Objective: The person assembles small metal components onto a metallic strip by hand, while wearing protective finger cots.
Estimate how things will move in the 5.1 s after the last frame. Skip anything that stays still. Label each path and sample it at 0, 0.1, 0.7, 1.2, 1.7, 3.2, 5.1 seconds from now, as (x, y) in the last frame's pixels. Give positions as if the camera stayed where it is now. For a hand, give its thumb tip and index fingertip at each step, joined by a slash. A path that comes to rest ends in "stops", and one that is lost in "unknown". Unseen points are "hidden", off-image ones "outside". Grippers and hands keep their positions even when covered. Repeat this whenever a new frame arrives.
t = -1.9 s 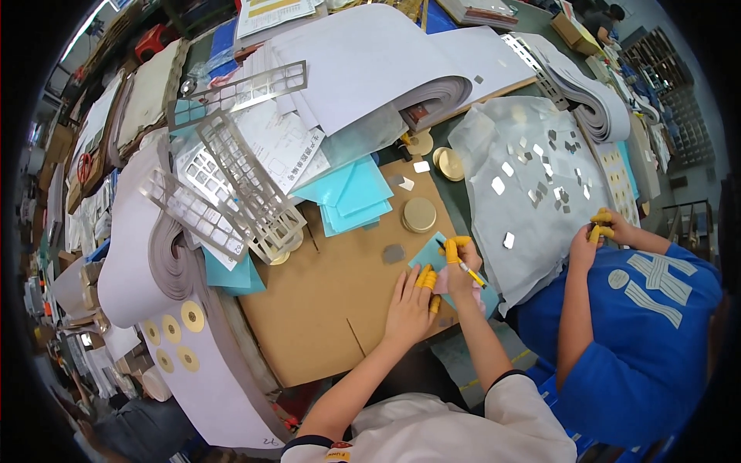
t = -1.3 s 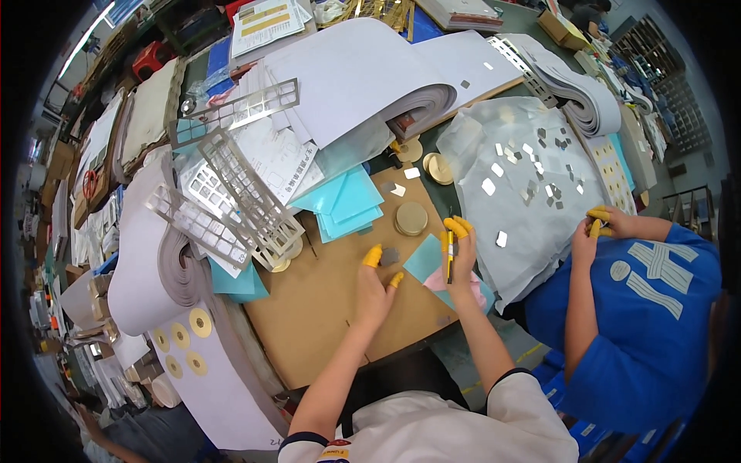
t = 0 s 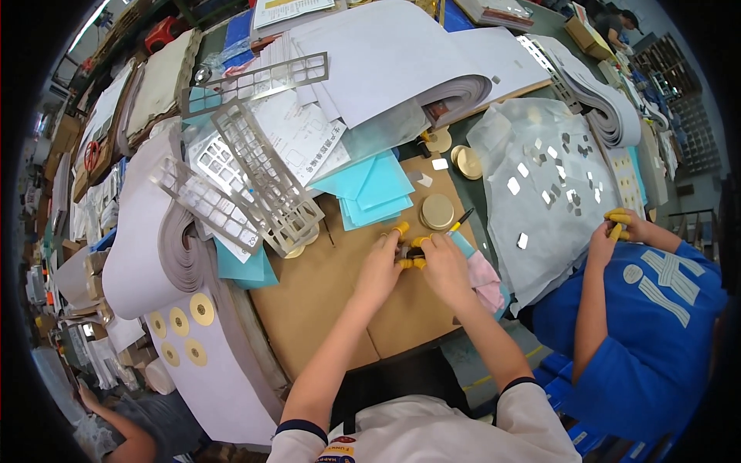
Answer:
stack of small grey metal plates: (410, 251) (411, 251) (406, 266) (408, 267) (410, 263) (407, 275) (430, 231)
left hand: (399, 265)/(400, 232) (398, 263)/(401, 232) (393, 275)/(398, 244) (395, 281)/(399, 260) (397, 286)/(401, 270) (411, 294)/(388, 255) (388, 265)/(379, 232)
right hand: (427, 260)/(426, 250) (427, 259)/(426, 252) (423, 274)/(420, 263) (427, 284)/(427, 266) (422, 264)/(417, 247) (415, 285)/(413, 268) (430, 242)/(440, 229)

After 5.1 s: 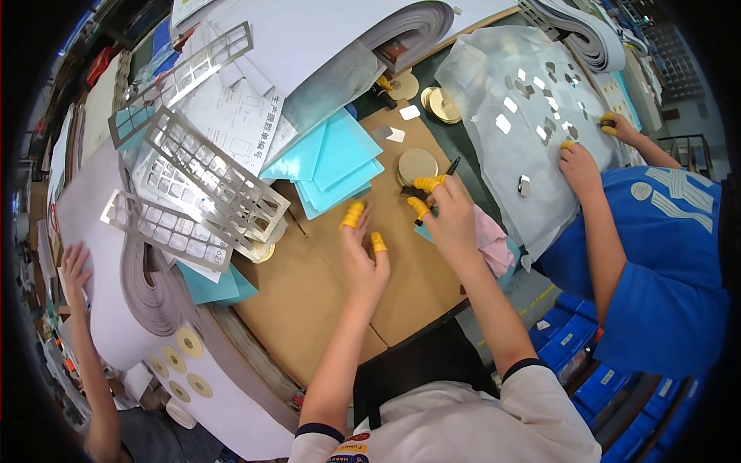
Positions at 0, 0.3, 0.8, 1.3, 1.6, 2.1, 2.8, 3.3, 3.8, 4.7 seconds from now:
small shiny rectangular metal plate: (410, 112) (410, 112) (410, 112) (410, 112) (410, 112) (410, 112) (410, 112) (406, 113) (401, 120) (393, 133)
small overlapping silver metal plates: (390, 134) (390, 134) (390, 134) (390, 134) (390, 134) (390, 134) (390, 134) (390, 134) (388, 136) (400, 175)
left hand: (373, 242)/(354, 207) (400, 226)/(384, 182) (404, 226)/(383, 177) (378, 245)/(353, 201) (362, 270)/(341, 236) (364, 225)/(342, 205) (377, 186)/(363, 168) (379, 168)/(369, 137) (380, 161)/(375, 129) (374, 185)/(381, 178)
right hand: (417, 205)/(425, 188) (419, 205)/(423, 189) (420, 203)/(423, 191) (473, 289)/(477, 275) (474, 295)/(478, 285) (482, 298)/(483, 292) (490, 289)/(493, 285) (426, 121)/(423, 111) (431, 139)/(432, 122) (418, 138)/(416, 132)

